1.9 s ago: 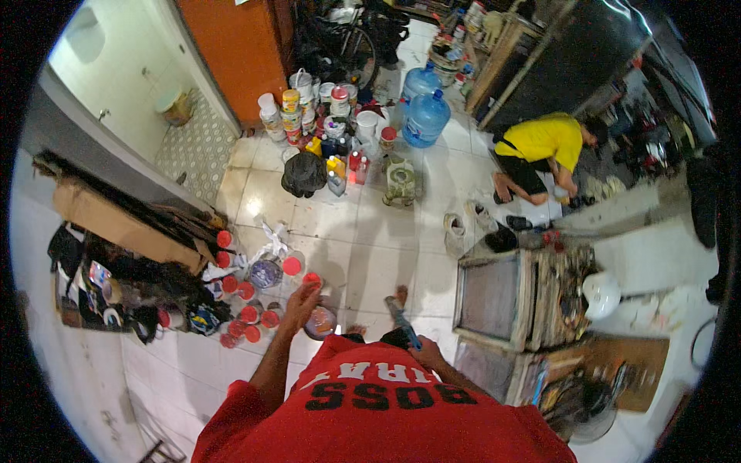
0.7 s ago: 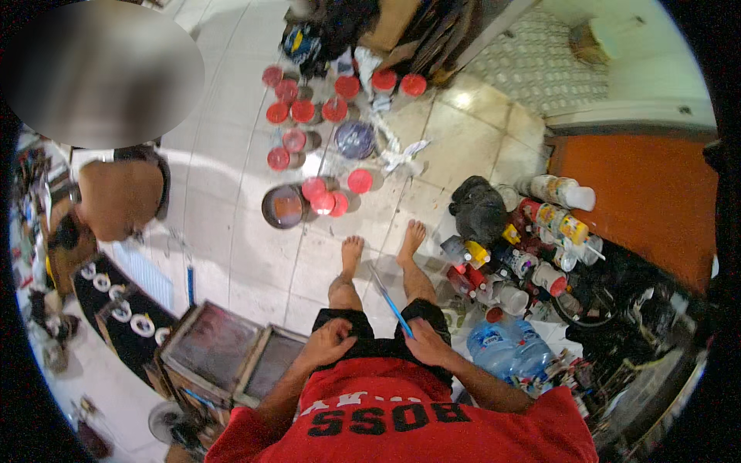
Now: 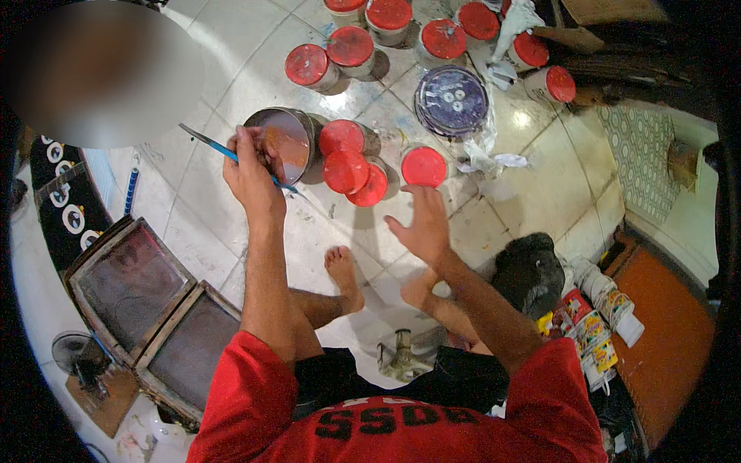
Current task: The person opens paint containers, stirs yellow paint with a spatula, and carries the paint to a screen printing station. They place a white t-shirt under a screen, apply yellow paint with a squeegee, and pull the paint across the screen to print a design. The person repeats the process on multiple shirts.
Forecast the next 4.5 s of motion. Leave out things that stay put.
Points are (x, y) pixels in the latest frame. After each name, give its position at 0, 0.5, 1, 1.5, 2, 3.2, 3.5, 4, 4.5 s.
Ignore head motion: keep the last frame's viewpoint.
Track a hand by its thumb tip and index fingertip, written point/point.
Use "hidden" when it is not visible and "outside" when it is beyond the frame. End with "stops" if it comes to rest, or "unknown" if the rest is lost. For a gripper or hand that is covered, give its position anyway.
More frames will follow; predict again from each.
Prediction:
blue-handled spatula: (223, 150) (232, 106) (204, 118) (188, 129) (166, 119) (429, 131) (433, 125) (414, 112) (435, 104)
white jar of orange paint: (548, 87) (548, 87) (548, 87) (548, 87) (548, 87) (488, 150) (482, 174) (463, 152) (452, 164)
yellow-smeared jar of golden paint: (346, 139) (346, 139) (346, 139) (355, 131) (368, 127) stops
white jar with red lid: (345, 171) (347, 160) (456, 106) stops
red jar lid: (560, 83) (560, 83) (560, 83) (560, 83) (560, 83) (539, 176) (515, 209) (512, 203) (533, 236)
red jar lid: (342, 138) (342, 138) (342, 138) (359, 125) (365, 126) stops
left hand: (237, 128)/(257, 134) (208, 70)/(239, 64) (172, 89)/(197, 75) (160, 103)/(184, 90) (174, 94)/(199, 86) (445, 127)/(473, 129) (451, 124)/(483, 144) (435, 114)/(465, 133) (421, 116)/(465, 136)
right hand: (390, 221)/(406, 188) (339, 177)/(356, 139) (365, 152)/(375, 117) (357, 146)/(363, 109) (493, 81)/(517, 71) (514, 213)/(567, 160) (485, 253)/(533, 194) (497, 247)/(508, 198) (522, 315)/(568, 182)

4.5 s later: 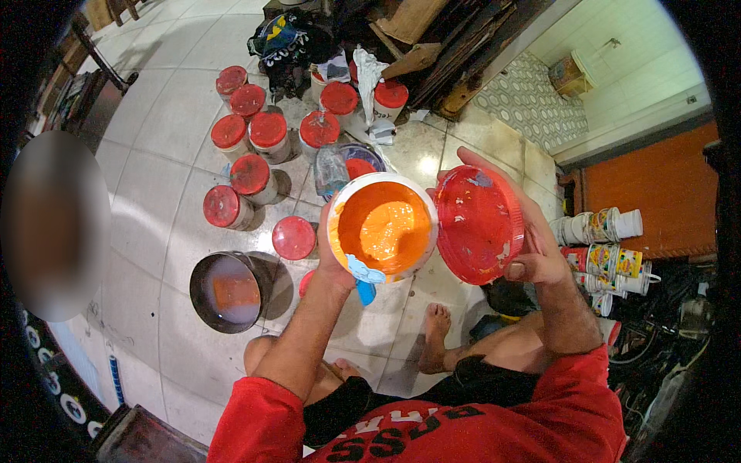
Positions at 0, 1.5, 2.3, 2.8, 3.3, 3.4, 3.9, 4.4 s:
blue-handled spatula: (332, 179) (331, 205) (160, 263) (167, 224) (180, 221) (182, 221) (221, 208) (225, 205)
white jar of orange paint: (382, 228) (390, 203) (430, 145) stops
yellow-smeared jar of golden paint: (296, 240) (296, 240) (296, 240) (292, 234) (290, 235) (288, 230) (286, 216) (289, 203)
red jar lid: (478, 225) (436, 176) (440, 137) stops
red jar lid: (293, 237) (293, 237) (293, 237) (289, 232) (288, 232) (287, 226) (310, 189) (332, 159)
left hand: (328, 197)/(370, 189) (345, 197)/(376, 205) (158, 240)/(179, 216) (195, 216)/(214, 207) (204, 213)/(225, 211) (209, 213)/(229, 212) (243, 213)/(253, 213) (233, 203)/(270, 187)
right hand: (505, 270)/(464, 154) (411, 227)/(432, 154) (391, 193)/(388, 165) (303, 252)/(281, 216) (298, 248)/(287, 209) (294, 245)/(286, 200) (301, 217)/(310, 162) (331, 202)/(319, 121)

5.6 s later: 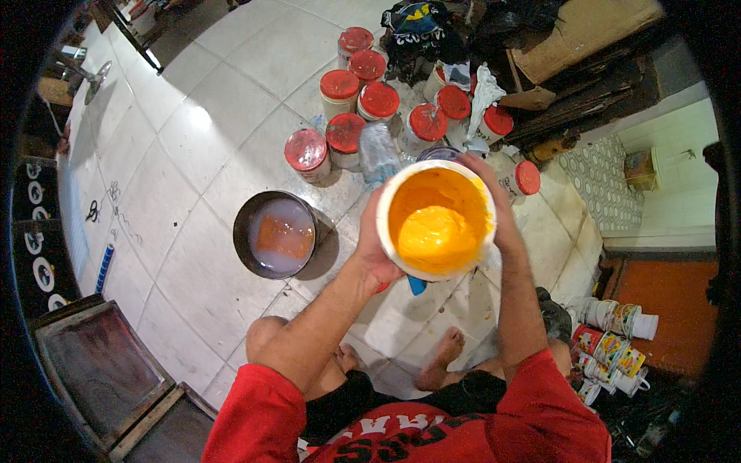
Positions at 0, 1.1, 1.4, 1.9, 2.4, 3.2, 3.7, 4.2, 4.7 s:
blue-handled spatula: (380, 162) (220, 148) (211, 147) (185, 160) (197, 150) (215, 136) (231, 130) (197, 158) (141, 229)
yellow-smeared jar of golden paint: (435, 220) (369, 190) stops
white jar with red lid: (371, 271) (371, 271) (371, 271) (371, 271) (366, 272) (366, 240) stops
white jar with red lid: (425, 249) (425, 249) (425, 249) (425, 249) (425, 249) (410, 244) (420, 238) stops
red jar lid: (456, 177) (451, 184) (449, 181) (368, 186) stops
left hand: (386, 183)/(429, 185) (257, 132)/(275, 131) (247, 130)/(267, 129) (217, 138)/(240, 133) (231, 132)/(255, 131) (252, 128)/(276, 129) (267, 120)/(289, 123) (219, 136)/(240, 131) (158, 207)/(177, 203)
right hand: (460, 200)/(464, 155) (370, 219)/(390, 196) (441, 190)/(461, 170) (360, 204)/(370, 175) (367, 291)/(364, 246) (396, 260)/(410, 218) (415, 248)/(441, 214) (364, 129)/(384, 102) (327, 82)/(353, 67)

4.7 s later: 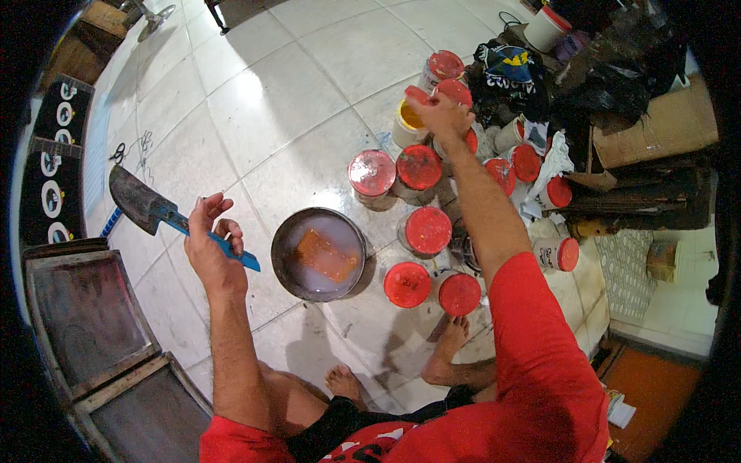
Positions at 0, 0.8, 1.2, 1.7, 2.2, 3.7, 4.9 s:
blue-handled spatula: (171, 216) (206, 201) (385, 193) (484, 258) (465, 340) hidden hidden
white jar of yellow paint: (410, 124) (406, 117) (464, 228) (547, 332) (556, 235) hidden hidden
red jar lid: (419, 97) (462, 108) (462, 108) (462, 108) (462, 108) hidden hidden
left hand: (197, 198)/(220, 196) (236, 190)/(257, 193) (403, 201)/(420, 200) (490, 279)/(491, 296) (478, 279)/(463, 197) unknown
right hand: (408, 102)/(436, 92) (409, 135)/(415, 81) (471, 280)/(506, 164) (507, 381)/(631, 295) (531, 296)/(623, 191) unknown

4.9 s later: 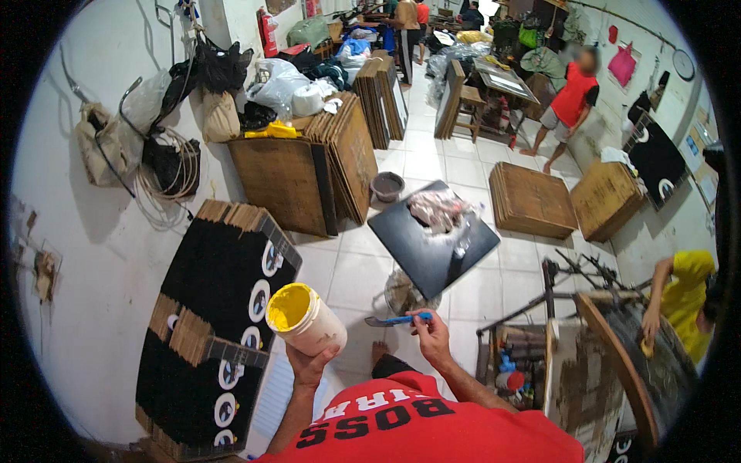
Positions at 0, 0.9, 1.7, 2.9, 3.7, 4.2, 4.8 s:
blue-handled spatula: (399, 319) (408, 164) (474, 111) (511, 69) (507, 67) (518, 64) hidden
white jar of yellow paint: (306, 321) (317, 118) (431, 93) (508, 75) (512, 75) (519, 70) (550, 84)
left hand: (334, 349)/(305, 317) (320, 133)/(318, 122) (430, 97)/(432, 99) (509, 75)/(508, 78) (519, 78)/(511, 79) (534, 88)/(527, 85) (555, 96)/(553, 94)
right hand: (416, 317)/(413, 313) (423, 163)/(424, 164) (483, 118)/(485, 121) (514, 141)/(514, 149) (544, 119)/(542, 121) (552, 118)/(551, 118) (608, 166)/(610, 170)

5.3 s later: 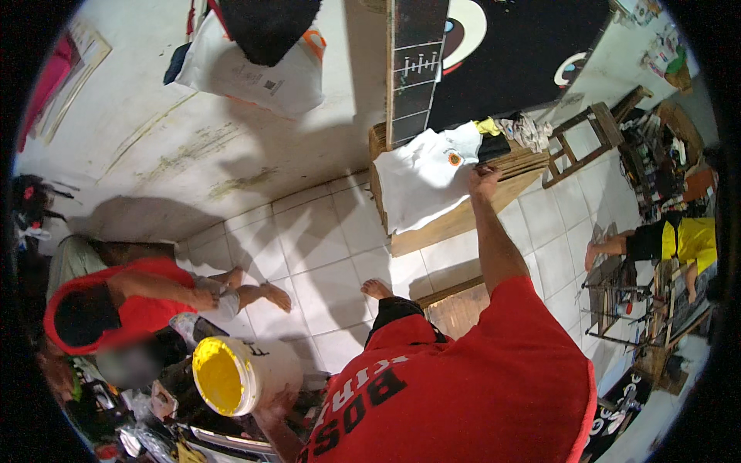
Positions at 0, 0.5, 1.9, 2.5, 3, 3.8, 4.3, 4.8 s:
blue-handled spatula: hidden (196, 356) outside outside outside outside outside hidden
white jar of yellow paint: (245, 374) (268, 360) outside outside outside outside outside outside
white t-shirt with orange print: (426, 176) (428, 165) outside outside outside outside outside outside
left hand: (288, 380)/(263, 367) (265, 372)/(234, 360) outside outside outside outside outside outside
right hand: (475, 167)/(485, 165) (488, 140)/(502, 141) unknown

